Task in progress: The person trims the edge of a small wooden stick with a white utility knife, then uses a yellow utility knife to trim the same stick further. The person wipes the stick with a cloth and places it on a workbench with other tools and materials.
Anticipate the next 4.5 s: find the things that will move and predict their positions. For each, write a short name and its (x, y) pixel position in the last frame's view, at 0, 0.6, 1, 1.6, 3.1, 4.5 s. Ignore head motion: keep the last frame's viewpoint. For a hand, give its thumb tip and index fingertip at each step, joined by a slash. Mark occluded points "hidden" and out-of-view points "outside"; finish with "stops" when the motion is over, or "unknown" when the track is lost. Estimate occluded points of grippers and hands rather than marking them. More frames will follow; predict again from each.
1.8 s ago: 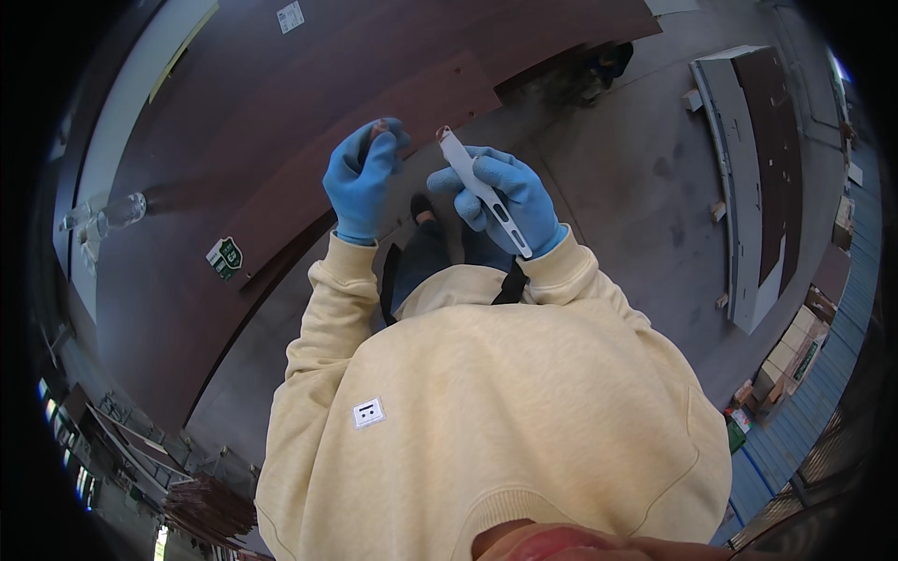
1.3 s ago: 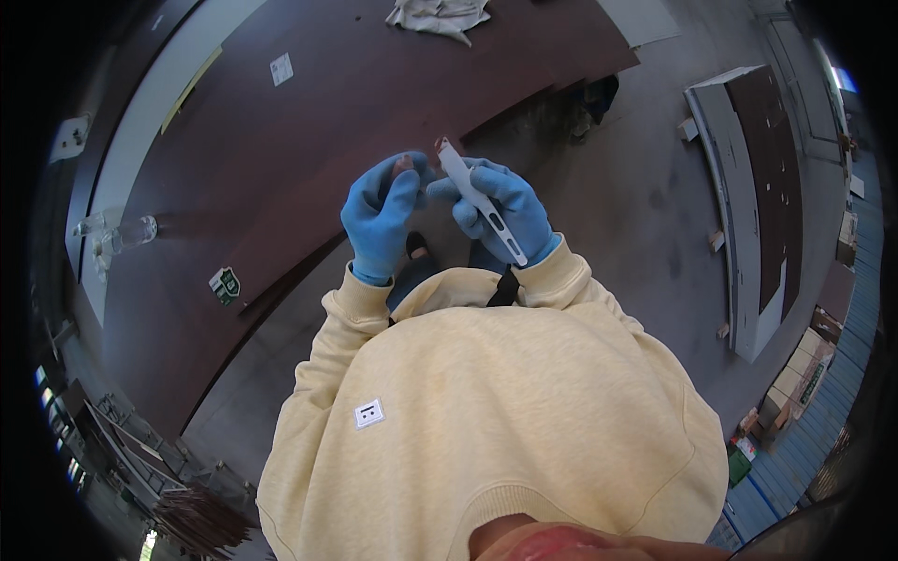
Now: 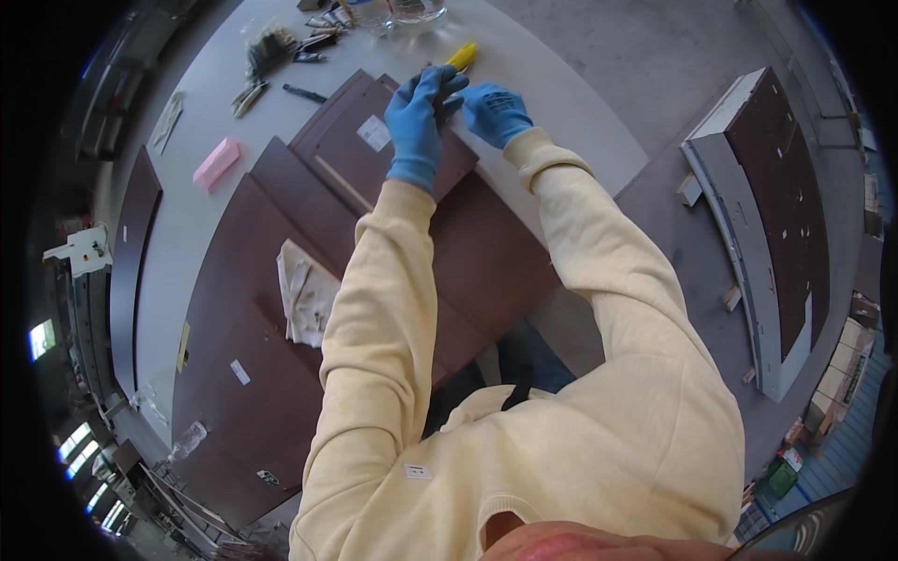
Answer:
white plastic knife-shaped scraper: hidden (468, 100) (477, 106) (483, 99) (493, 124) (493, 124)
clear water jug with handle: (417, 8) (417, 8) (417, 8) (417, 8) (417, 8) outside
left hand: (427, 70)/(442, 68) (453, 65)/(458, 70) (455, 65)/(459, 69) (366, 156)/(384, 143) (328, 447)/(325, 431) (312, 220)/(308, 219)
right hand: (467, 104)/(464, 99) (469, 115)/(468, 113) (488, 124)/(487, 128) (480, 104)/(486, 91) (382, 247)/(402, 255) outside

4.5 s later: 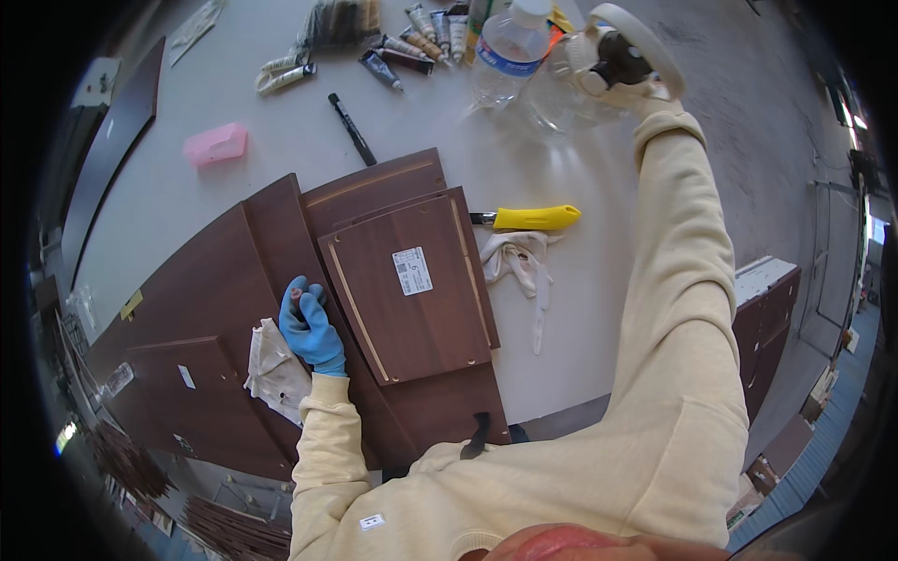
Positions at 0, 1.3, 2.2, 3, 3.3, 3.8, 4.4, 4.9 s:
clear water jug with handle: (596, 73) (561, 121) stops
left hand: (303, 293)/(298, 281) (310, 285)/(305, 272) (233, 479)/(230, 457) (277, 495)/(271, 477) (297, 509)/(289, 492) (303, 519)/(294, 503) (309, 519)/(299, 503) (310, 515)/(299, 500)
right hand: (617, 53)/(620, 52) (573, 184)/(574, 181) (292, 379)/(289, 373) (265, 459)/(263, 449) (277, 506)/(268, 496) (290, 514)/(275, 504) (296, 512)/(282, 504) (298, 507)/(286, 499)

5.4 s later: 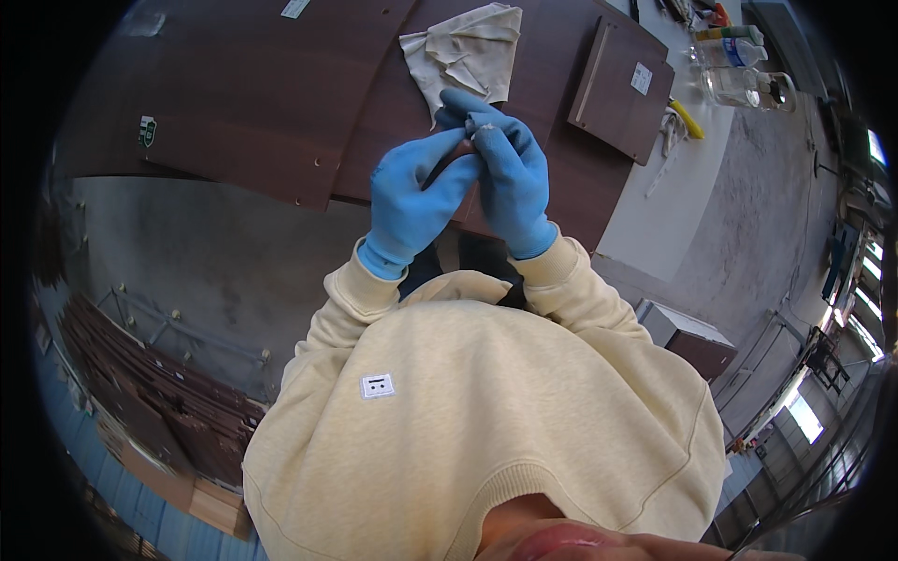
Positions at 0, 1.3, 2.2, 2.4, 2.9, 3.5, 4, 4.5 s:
white plastic knife-shaped scraper: (659, 170) (659, 170) (659, 170) (659, 170) (664, 162) (675, 173) (674, 162) (649, 132)
left hand: (473, 158)/(469, 132) (547, 150)/(549, 127) (494, 101)/(471, 61) (494, 100)/(470, 61) (491, 96)/(473, 59) (487, 96)/(469, 59) (484, 96)/(468, 58) (604, 104)/(591, 71)
right hand: (485, 132)/(468, 118) (555, 131)/(541, 153) (702, 97)/(700, 94) (672, 145)/(680, 148) (653, 172)/(659, 176) (677, 170)/(670, 165) (675, 158)/(667, 155) (652, 129)/(638, 130)

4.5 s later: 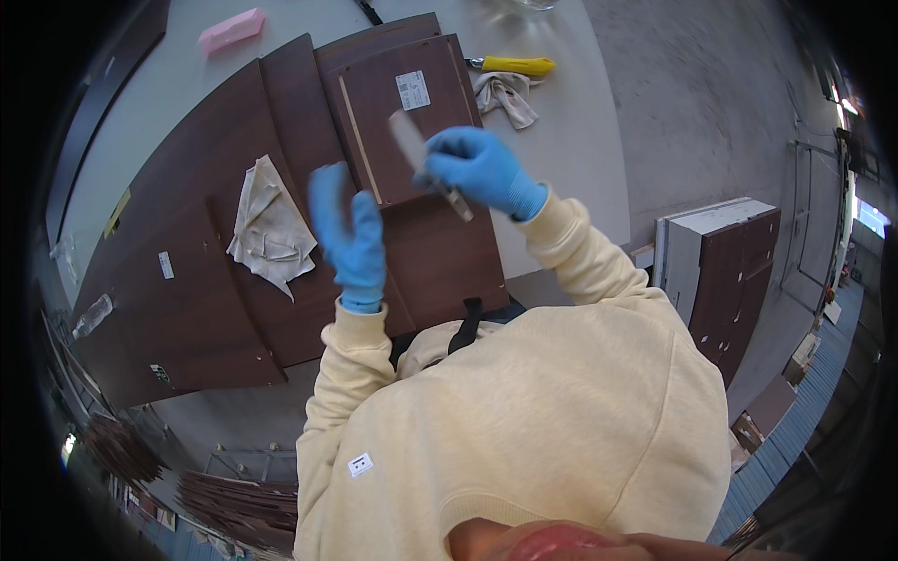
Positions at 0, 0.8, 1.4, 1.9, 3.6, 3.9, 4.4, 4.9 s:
white plastic knife-shaped scraper: (428, 165) (383, 281) (354, 406) (355, 467) (409, 460) (408, 459) (413, 463) (417, 467)
yellow utility knife: (512, 65) (491, 60) (537, 89) (471, 357) (443, 467) (443, 466) (447, 469) (451, 470)
left hand: (355, 199)/(326, 176) (362, 229)/(413, 204) (336, 359)/(381, 323) (352, 453)/(397, 450) (410, 469)/(424, 449) (410, 466)/(425, 456) (416, 468)/(431, 455) (417, 468)/(433, 455)
right hand: (428, 161)/(423, 169) (490, 65)/(496, 55) (545, 64)/(554, 59) (501, 328)/(471, 308) (435, 477)/(428, 461) (434, 477)/(428, 460) (441, 478)/(439, 463) (444, 479)/(442, 460)

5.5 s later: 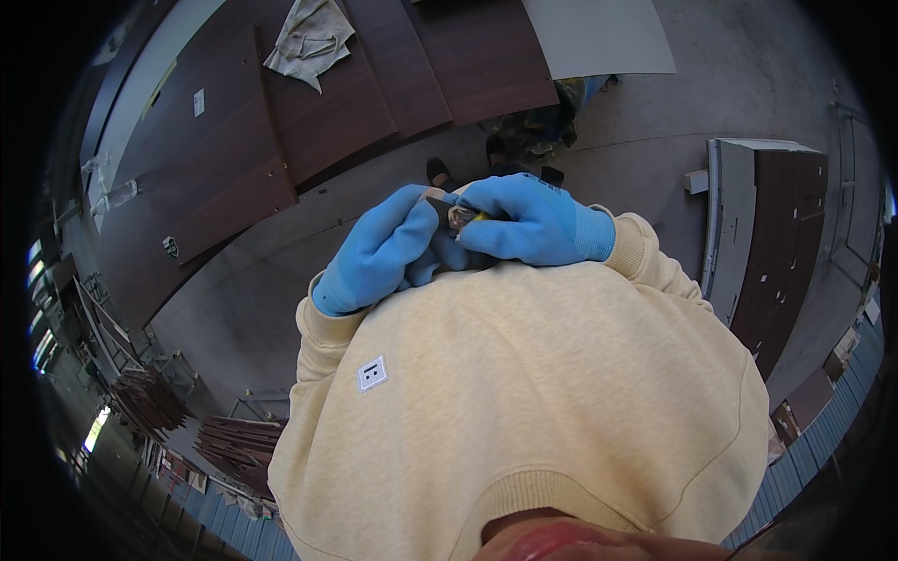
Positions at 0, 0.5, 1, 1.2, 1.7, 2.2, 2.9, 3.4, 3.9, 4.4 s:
white plastic knife-shaped scraper: (428, 195) (429, 197) (426, 198) (424, 202) (425, 214) (430, 217) (439, 229) stops
yellow utility knife: (476, 219) (477, 219) (478, 215) (478, 217) (476, 229) (477, 228) (483, 239) (488, 246) (486, 240) (483, 234)
left hand: (426, 205)/(455, 207) (426, 208)/(453, 207) (429, 213)/(447, 216) (428, 217)/(441, 229) (416, 225)/(430, 243) (420, 228)/(428, 247) (431, 238)/(441, 259) (439, 236)/(440, 260) (439, 234)/(439, 258) (430, 238)/(445, 259)
right hand: (462, 235)/(465, 233) (465, 235)/(466, 234) (462, 231)/(471, 239) (463, 235)/(469, 240) (461, 249)/(476, 255) (464, 246)/(471, 255) (478, 250)/(476, 262) (480, 258)/(479, 268) (480, 251)/(480, 263) (478, 245)/(475, 258)

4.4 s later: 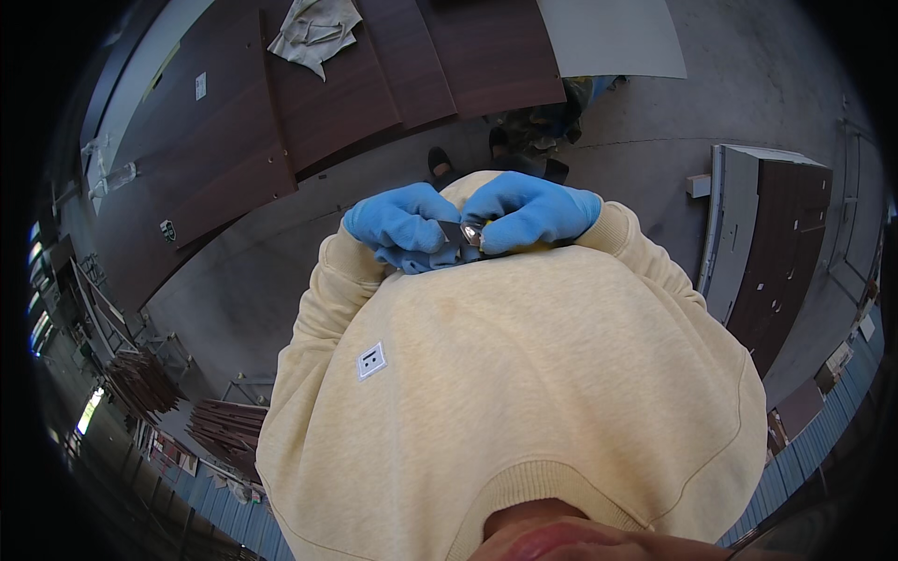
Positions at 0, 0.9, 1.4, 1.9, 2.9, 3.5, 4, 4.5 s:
white plastic knife-shaped scraper: (443, 225) (443, 225) (442, 220) (442, 222) (451, 178) (453, 171) (452, 171) (436, 180)
yellow utility knife: (484, 234) (489, 241) (488, 234) (487, 221) (485, 195) (488, 188) stops
left hand: (431, 235)/(445, 256) (434, 233)/(441, 253) (435, 230)/(438, 253) (436, 216)/(457, 237) (461, 186)/(466, 201) (464, 176)/(468, 198) (464, 181)/(466, 200) (463, 183)/(464, 193)
right hand: (479, 245)/(475, 258) (482, 252)/(481, 261) (482, 244)/(475, 255) (479, 226)/(472, 241) (473, 214)/(473, 217) (474, 201)/(479, 208) stops

